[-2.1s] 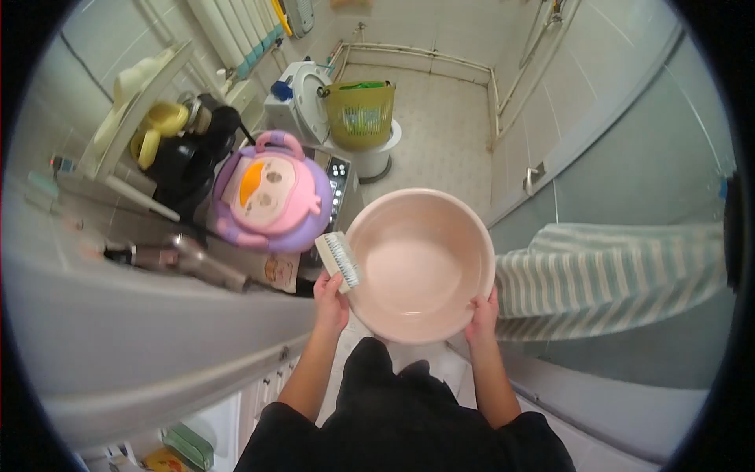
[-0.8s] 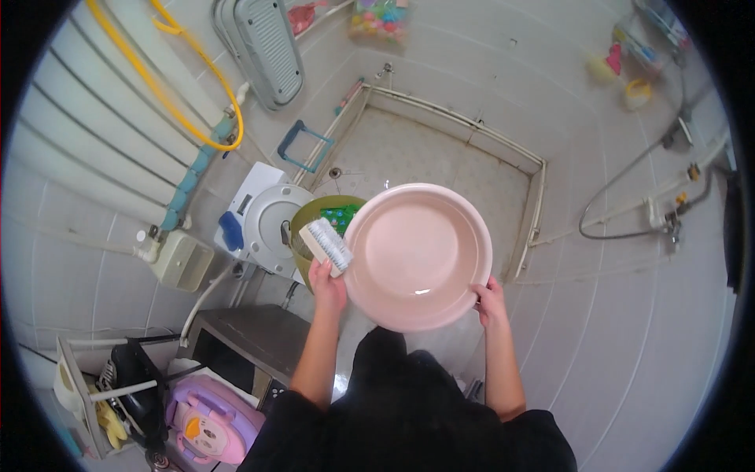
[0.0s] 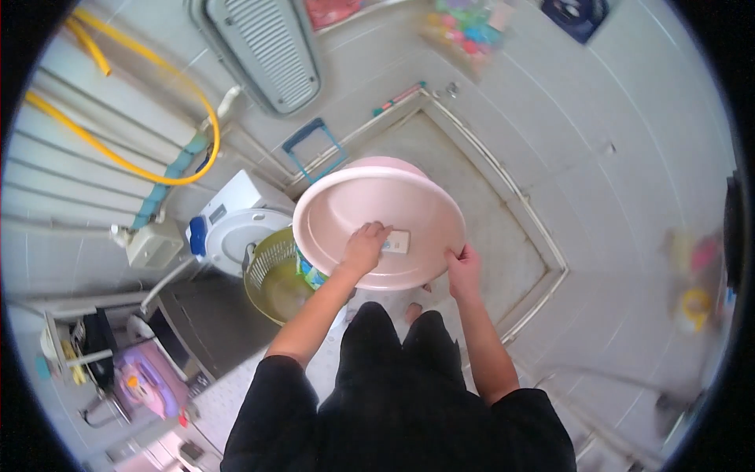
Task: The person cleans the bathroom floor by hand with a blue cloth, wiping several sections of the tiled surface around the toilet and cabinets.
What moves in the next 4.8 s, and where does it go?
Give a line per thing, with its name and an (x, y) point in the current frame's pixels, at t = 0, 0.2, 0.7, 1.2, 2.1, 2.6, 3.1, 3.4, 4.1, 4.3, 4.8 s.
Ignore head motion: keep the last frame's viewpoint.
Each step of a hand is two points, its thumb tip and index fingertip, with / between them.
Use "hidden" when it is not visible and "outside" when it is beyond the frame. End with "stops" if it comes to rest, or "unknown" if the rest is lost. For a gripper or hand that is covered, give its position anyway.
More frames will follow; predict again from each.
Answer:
pink plastic basin: (380, 224) (367, 208) (330, 150) (312, 162) (312, 151) (315, 145) (320, 150) (311, 146) stops
white scrub brush: (393, 241) (384, 225) (344, 162) (337, 157) (326, 151) (327, 144) (329, 153) (320, 152) stops
blue cloth: (197, 236) (197, 236) (197, 236) (197, 236) (197, 236) (197, 236) (197, 236) (197, 236) (205, 243) (194, 241) (281, 237)
left hand: (379, 251)/(392, 230) (370, 238)/(377, 214) (329, 218)/(317, 225) (322, 207)/(318, 208) (320, 188)/(312, 192) (325, 179)/(317, 183) (335, 193)/(330, 200) (333, 224)/(326, 226) (284, 312)/(277, 301) (270, 323)/(263, 311) (274, 239)/(282, 235)
right hand: (448, 250)/(449, 247) (436, 225)/(437, 221) (392, 146)/(391, 141) (357, 137)/(353, 132) (358, 129)/(355, 122) (360, 122)/(358, 116) (362, 129)/(360, 116) (364, 169)/(356, 154) (216, 230)/(204, 232) (209, 229)/(200, 227) (293, 237)/(285, 216)

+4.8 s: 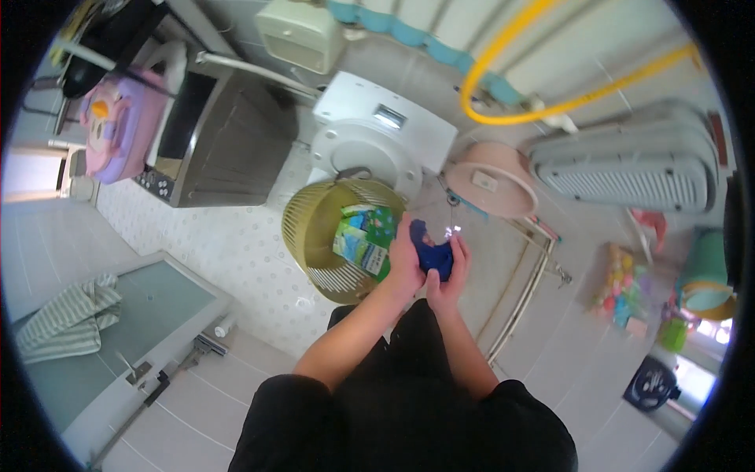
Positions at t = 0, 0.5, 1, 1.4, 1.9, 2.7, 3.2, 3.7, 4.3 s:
blue cloth: (432, 253) (498, 294) (513, 322) (528, 338) (504, 319) (508, 308) (511, 330) (513, 309) (458, 319)
left hand: (407, 217)/(418, 227) (505, 281)/(495, 291) (513, 338)/(509, 325) (519, 344)/(509, 356) (494, 330)/(485, 319) (504, 318)/(504, 323) (525, 341)/(507, 343) (518, 295)/(504, 297) (468, 317)/(456, 304)
right hand: (435, 263)/(452, 240) (505, 301)/(495, 306) (530, 308)/(520, 304) (528, 337)/(535, 339) (509, 319)/(509, 315) (518, 323)/(537, 315) (511, 325)/(512, 316) (498, 313)/(498, 309) (462, 317)/(470, 294)

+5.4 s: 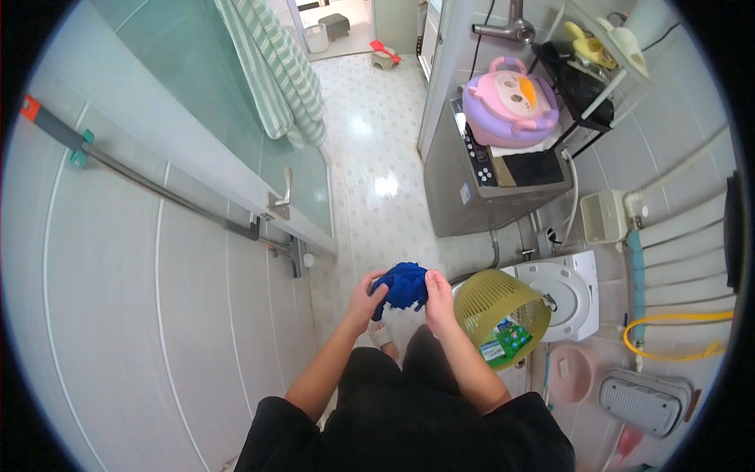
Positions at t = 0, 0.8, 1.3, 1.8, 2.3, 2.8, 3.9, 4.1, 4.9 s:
blue cloth: (401, 287) (398, 145) (370, 80) (344, 53) (350, 33) (348, 32) (340, 59) (340, 65) (349, 75)
left hand: (385, 281)/(387, 275) (370, 130)/(374, 146) (343, 73)/(358, 79) (339, 43)/(336, 43) (332, 28)/(338, 35) (335, 33)/(336, 35) (326, 61)/(326, 59) (327, 69)/(328, 67) (332, 90)/(324, 87)
right hand: (428, 273)/(419, 274) (419, 149)/(426, 152) (409, 70)/(394, 75) (359, 60)/(358, 62) (353, 41)/(351, 43) (361, 28)/(365, 30) (357, 55)/(354, 55) (356, 65)/(354, 64) (353, 77)/(348, 75)

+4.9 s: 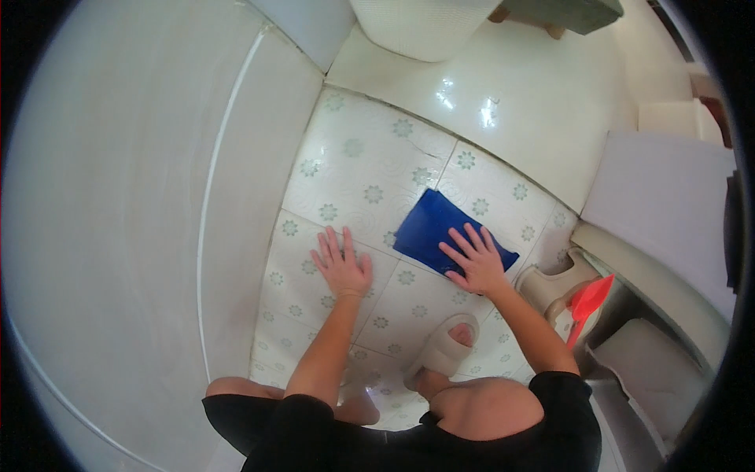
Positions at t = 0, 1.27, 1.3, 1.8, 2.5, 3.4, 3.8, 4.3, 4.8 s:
blue cloth: (446, 237) (524, 233) (528, 235) (471, 208) (483, 216) (406, 217) (407, 216) (495, 219) (479, 261)
left hand: (366, 254)/(345, 227) (363, 253)/(333, 229) (363, 252)/(334, 228) (359, 247)/(331, 223) (503, 207)/(514, 178) (414, 226)/(408, 189) (414, 225)/(411, 188) (512, 225)/(532, 201) (476, 278)/(502, 264)
right hand: (448, 273)/(442, 244) (517, 230)/(546, 222) (521, 230)/(549, 225) (444, 225)/(459, 192) (482, 292)/(493, 271) (506, 195)/(523, 178) (496, 214)/(506, 202) (486, 343)/(505, 336) (535, 353)/(539, 355)

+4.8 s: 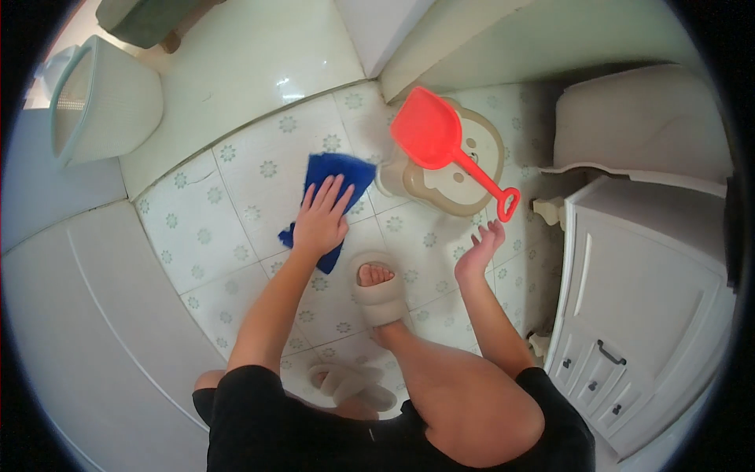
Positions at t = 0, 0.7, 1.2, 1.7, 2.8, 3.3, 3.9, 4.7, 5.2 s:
blue cloth: (328, 203) (313, 215) (311, 215) (308, 215) (307, 214) (304, 214) (300, 213) (305, 206) (452, 234)
red toy shovel: (448, 147) (453, 149) (509, 265) (490, 277) (511, 280) (511, 280) (511, 280) (514, 285) (517, 293)
beige step stool: (448, 163) (448, 163) (448, 163) (448, 163) (525, 311) (530, 283) (541, 242) (557, 248) (557, 248)
left hand: (342, 217)/(351, 186) (326, 230)/(329, 199) (321, 229)/(324, 200) (316, 229)/(321, 199) (312, 230)/(316, 199) (308, 229)/(314, 198) (303, 230)/(308, 199) (316, 215)/(313, 184) (456, 253)/(476, 237)
right hand: (484, 226)/(499, 221) (484, 196)/(492, 186) (493, 304)/(499, 301) (478, 303)/(485, 297) (529, 344)/(514, 327) (539, 307)/(531, 301) (539, 258)/(543, 261) (480, 300)/(487, 298) (482, 304)/(502, 303)

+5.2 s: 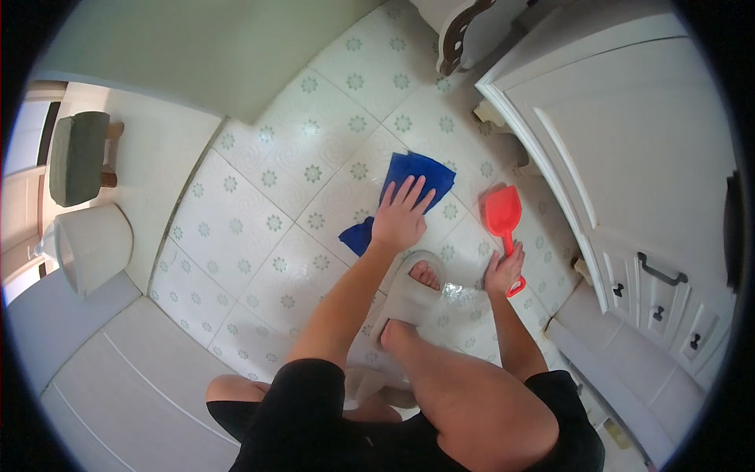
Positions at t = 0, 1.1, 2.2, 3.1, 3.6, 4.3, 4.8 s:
blue cloth: (402, 197) (345, 114) (310, 159) (227, 212) (276, 246) (344, 230) (230, 298)
red toy shovel: (505, 230) (510, 224) (512, 229) (507, 231) (504, 235) (503, 232) (428, 239)
left hand: (418, 214)/(431, 187) (355, 110)/(356, 82) (329, 167)/(327, 139) (242, 193)/(223, 181) (295, 255)/(286, 231) (374, 244)/(370, 217) (248, 292)/(227, 282)
right hand: (496, 252)/(520, 242) (496, 254)/(516, 247) (498, 252)/(521, 243) (506, 249)/(524, 243) (508, 249)/(528, 240) (512, 244)/(529, 233) (486, 247)/(490, 231)

